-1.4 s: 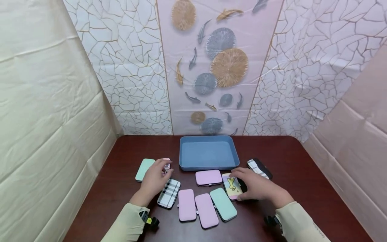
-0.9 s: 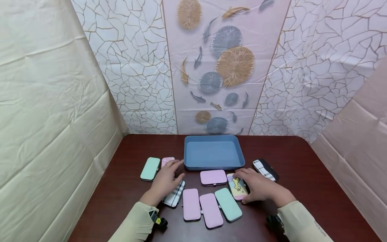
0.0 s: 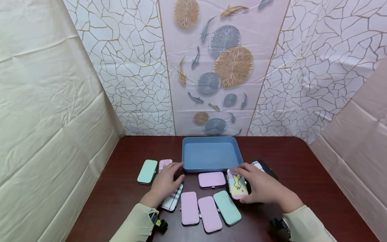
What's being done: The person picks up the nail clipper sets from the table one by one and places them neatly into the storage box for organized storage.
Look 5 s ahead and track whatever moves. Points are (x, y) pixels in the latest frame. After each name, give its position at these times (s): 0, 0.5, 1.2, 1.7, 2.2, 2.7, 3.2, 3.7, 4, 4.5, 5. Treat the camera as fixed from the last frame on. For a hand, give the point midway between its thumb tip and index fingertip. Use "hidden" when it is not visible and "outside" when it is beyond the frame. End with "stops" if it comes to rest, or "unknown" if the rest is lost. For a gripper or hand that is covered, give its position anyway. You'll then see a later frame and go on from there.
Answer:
yellow and pink cartoon nail clipper case: (238, 184) (227, 166) (210, 154) (201, 159) (195, 161) stops
right hand: (237, 183) (224, 165) (209, 150) (203, 156) (197, 158) (199, 159) (204, 160) (204, 161) (205, 161) (209, 158) (217, 164)

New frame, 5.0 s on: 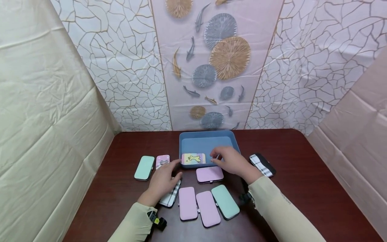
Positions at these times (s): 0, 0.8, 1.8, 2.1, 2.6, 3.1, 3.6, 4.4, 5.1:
right hand: (214, 159) (219, 177) (220, 179) (219, 179) (219, 179) (217, 176) (217, 176) (216, 180) (212, 180)

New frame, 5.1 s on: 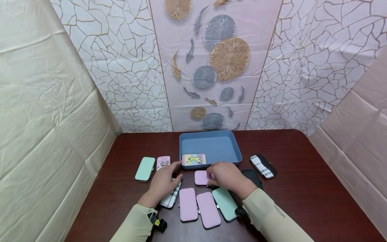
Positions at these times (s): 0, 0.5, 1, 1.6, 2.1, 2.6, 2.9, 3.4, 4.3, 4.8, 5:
pink nail clipper case: (207, 177) (207, 178) (206, 178) (207, 177) (206, 178) (207, 178) (207, 178) (208, 177) (215, 152) stops
left hand: (187, 168) (187, 168) (189, 169) (195, 168) (196, 168) (194, 168) (186, 166) (182, 167) (183, 168) (186, 164) (187, 164)
right hand: (213, 181) (209, 178) (208, 178) (207, 179) (207, 179) (208, 182) (209, 181) (210, 181) (218, 157) stops

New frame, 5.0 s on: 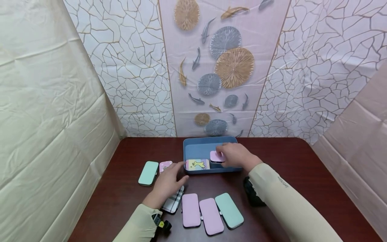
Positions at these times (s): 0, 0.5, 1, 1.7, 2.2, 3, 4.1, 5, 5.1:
mint green nail clipper case: (229, 210) (229, 210) (229, 210) (229, 210) (229, 210) (229, 210) (229, 210) (231, 203) (231, 202)
right hand: (223, 161) (223, 162) (223, 162) (220, 161) (220, 161) (232, 154) (228, 208) (234, 203) (236, 202)

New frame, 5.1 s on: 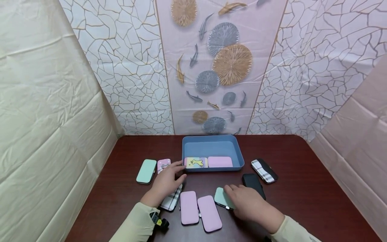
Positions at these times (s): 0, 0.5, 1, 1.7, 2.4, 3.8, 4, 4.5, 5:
mint green nail clipper case: (229, 200) (229, 197) (229, 197) (227, 183) (216, 163) (199, 149) (199, 149) (196, 151) (195, 151)
right hand: (234, 200) (234, 198) (232, 197) (231, 185) (222, 166) (203, 151) (203, 153) (199, 153) (199, 153)

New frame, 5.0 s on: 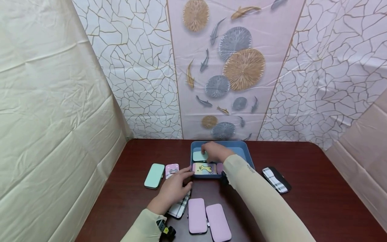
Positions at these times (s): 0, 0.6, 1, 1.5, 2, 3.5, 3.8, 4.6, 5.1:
pink nail clipper case: (218, 222) (218, 222) (218, 222) (218, 222) (218, 222) (220, 219) (222, 216) (224, 214) (224, 213)
right hand: (208, 158) (208, 157) (208, 157) (209, 157) (214, 154) (221, 218) (227, 217) (233, 216) (232, 216)

